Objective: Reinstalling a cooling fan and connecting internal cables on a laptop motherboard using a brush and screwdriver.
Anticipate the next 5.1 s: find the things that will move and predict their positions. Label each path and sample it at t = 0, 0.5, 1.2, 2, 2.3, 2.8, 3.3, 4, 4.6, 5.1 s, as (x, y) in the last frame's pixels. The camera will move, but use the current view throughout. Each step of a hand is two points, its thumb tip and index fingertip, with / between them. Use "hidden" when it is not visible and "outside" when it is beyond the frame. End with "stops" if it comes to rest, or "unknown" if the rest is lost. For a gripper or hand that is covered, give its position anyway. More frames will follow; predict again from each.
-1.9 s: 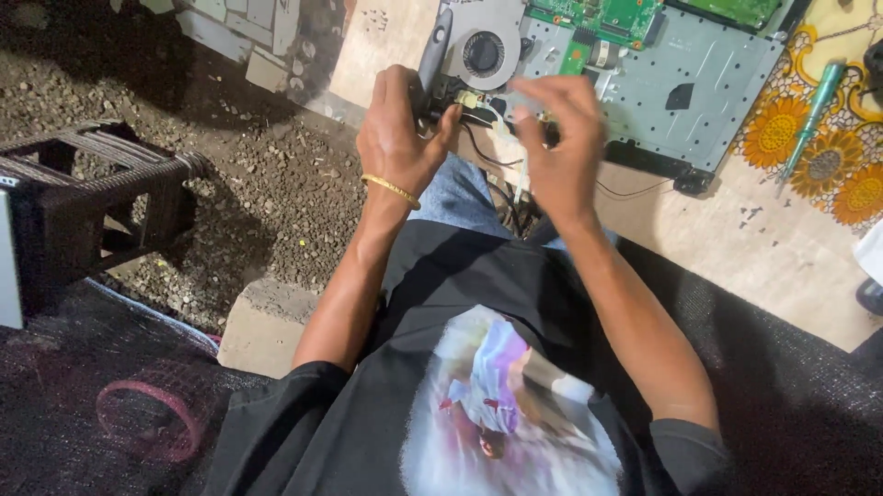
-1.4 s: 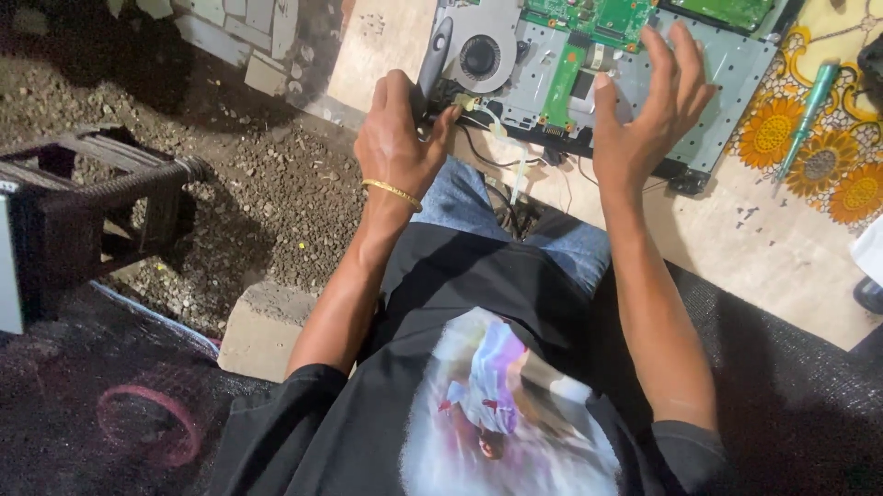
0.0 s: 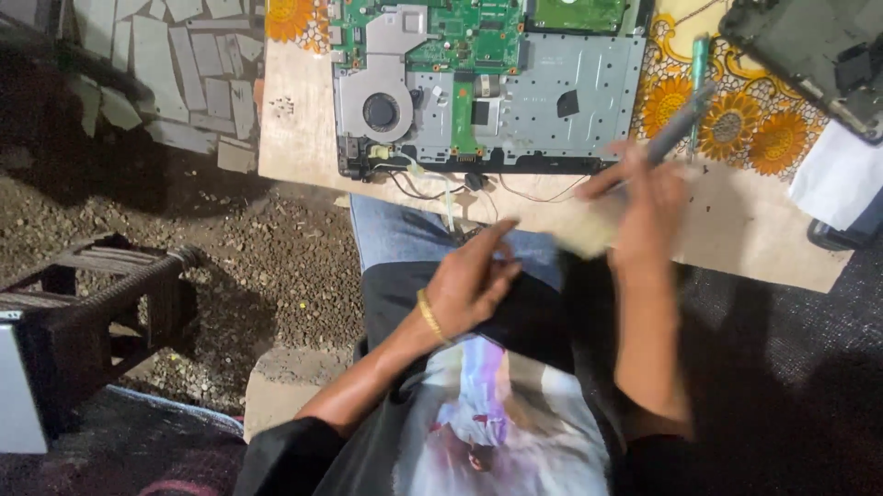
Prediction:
small metal piece: hidden hidden hidden (508, 198) (508, 211) (516, 219) (520, 222) (509, 222) (511, 227) (495, 222)
left hand: (510, 280)/(509, 224) (409, 249)/(404, 233) (431, 235)/(430, 224) (498, 214)/(490, 198) (500, 221)/(494, 205) (508, 226)/(506, 227) (484, 224)/(491, 224) (499, 225)/(496, 226) (501, 234)/(495, 225) (475, 219)/(483, 220)
right hand: (645, 144)/(621, 140) outside (678, 4)/outside (517, 206)/(515, 186) (516, 217)/(516, 200) (520, 224)/(513, 210) (523, 225)/(517, 207) (509, 232)/(510, 215) (515, 234)/(517, 218) (527, 209)/(521, 201)

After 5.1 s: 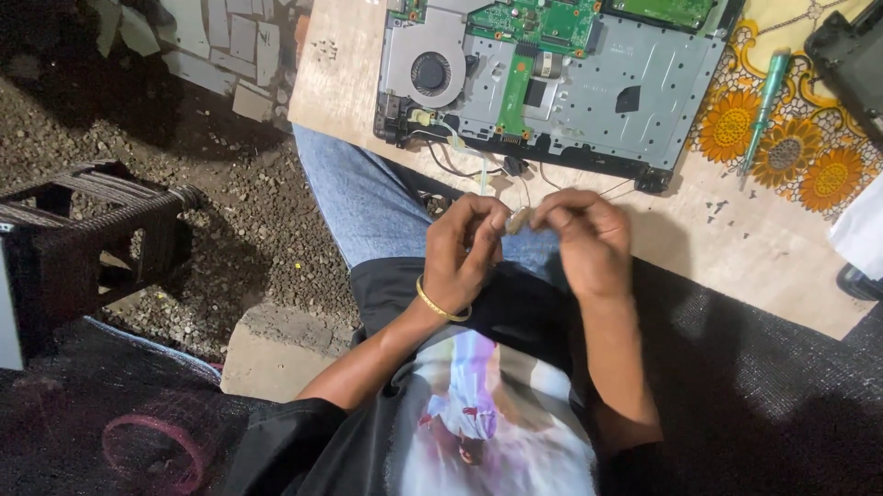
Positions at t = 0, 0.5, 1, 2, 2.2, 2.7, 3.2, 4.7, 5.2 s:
small metal piece: (519, 220) (508, 216) (578, 183) (748, 101) stops
green screwdriver: (763, 117) (763, 117) (763, 117) (746, 161) (610, 184) (769, 110) (787, 128) stops
left hand: (499, 215)/(506, 216) (493, 203)/(501, 209) (480, 200)/(492, 215) (502, 218)/(498, 212) (522, 218)/(519, 213) (507, 216)/(504, 212) (503, 191)/(504, 195) outside (209, 390)/(317, 325)
right hand: (551, 212)/(547, 202) (512, 215)/(518, 196) (740, 104)/(757, 99) (739, 183)/(742, 168) (625, 189)/(614, 174) (751, 112)/(788, 94) (509, 201)/(518, 182) (585, 196)/(587, 183) (525, 189)/(512, 189)

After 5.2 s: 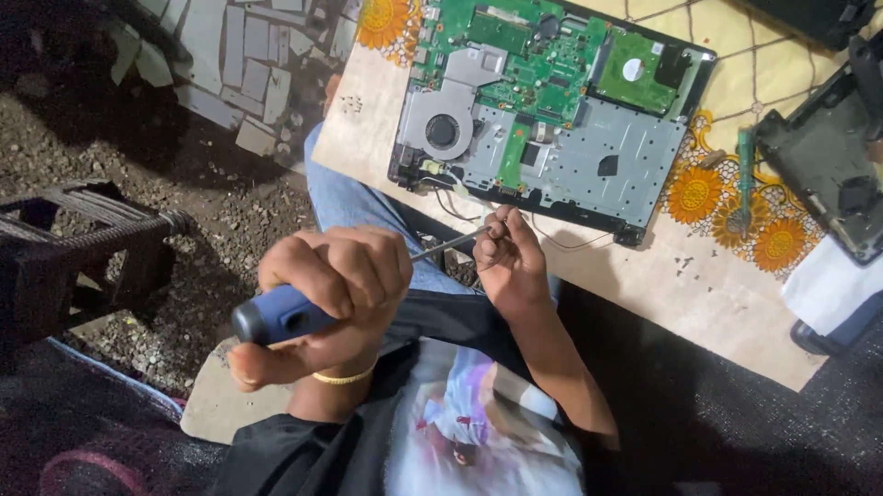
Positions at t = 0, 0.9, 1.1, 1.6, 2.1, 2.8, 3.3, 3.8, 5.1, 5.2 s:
blue-handled screwdriver: (331, 293) (340, 305) (358, 321) (352, 314) (352, 172) (365, 151) (447, 149) (432, 144) (454, 132) (458, 129)
left hand: (240, 364)/(337, 316) (287, 375)/(354, 326) (317, 400)/(372, 343) (306, 385)/(365, 334) (361, 177)/(378, 173) (375, 142)/(389, 151) (457, 164)/(471, 141) (380, 139)/(448, 85) (471, 153)/(454, 99) (481, 166)/(440, 69)
right hand: (516, 219)/(504, 218) (507, 222)/(490, 224) (505, 222)/(489, 221) (509, 219)/(485, 225) (505, 223)/(486, 234) (506, 224)/(487, 237) (520, 215)/(518, 213) (445, 166)/(423, 116) (471, 151)/(452, 110) (450, 134)/(466, 96)

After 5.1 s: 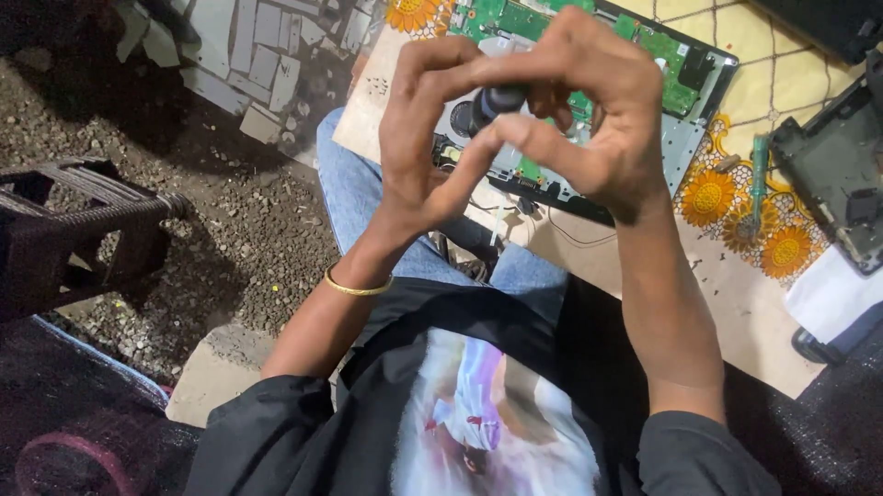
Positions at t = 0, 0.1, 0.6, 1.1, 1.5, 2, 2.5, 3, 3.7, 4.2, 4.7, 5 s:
blue-handled screwdriver: (488, 107) (492, 105) (497, 122) (505, 114) (501, 130) (500, 126) (494, 118) (486, 121) (493, 133) (496, 120) (499, 157) (484, 151)
left hand: (503, 131)/(493, 72) (509, 146)/(483, 39) (509, 149)/(492, 98) (513, 144)/(477, 67) (503, 162)/(487, 107) (511, 153)/(489, 95) (510, 150)/(497, 109) (485, 150)/(465, 41) (495, 171)/(498, 113) (495, 156)/(491, 89) (502, 191)/(503, 144) (485, 188)/(497, 134)
right hand: (504, 129)/(489, 84) (482, 111)/(504, 71) (475, 153)/(495, 63) (477, 132)/(527, 87) (488, 153)/(514, 70) (484, 151)/(507, 112) (494, 139)/(486, 107) (474, 154)/(485, 97) (499, 149)/(498, 113) (484, 134)/(496, 103) (498, 142)/(523, 139) (493, 120)/(517, 134)

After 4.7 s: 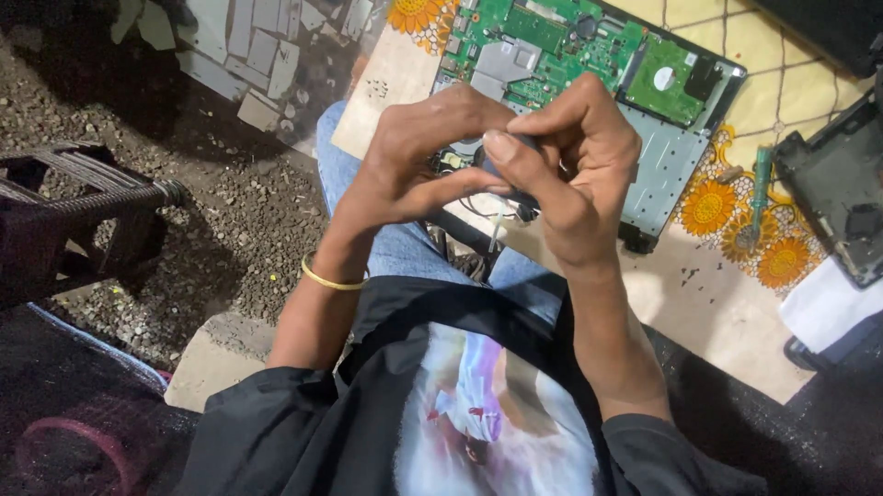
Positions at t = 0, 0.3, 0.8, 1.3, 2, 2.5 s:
blue-handled screwdriver: (505, 160) (489, 153) (277, 181) (324, 228) (440, 216) (439, 213)
cable with pale tape: (493, 207) (493, 207) (493, 179) (495, 156) (494, 152) (492, 149)
left hand: (506, 194)/(510, 146) (488, 190)/(502, 136) (226, 152)/(247, 118) (298, 193)/(310, 183) (472, 230)/(500, 154) (469, 224)/(493, 148)
right hand: (505, 144)/(530, 142) (500, 122)/(523, 137) (494, 191)/(503, 177) (527, 167)/(526, 171) (526, 160)/(527, 165) (522, 159)/(527, 165)

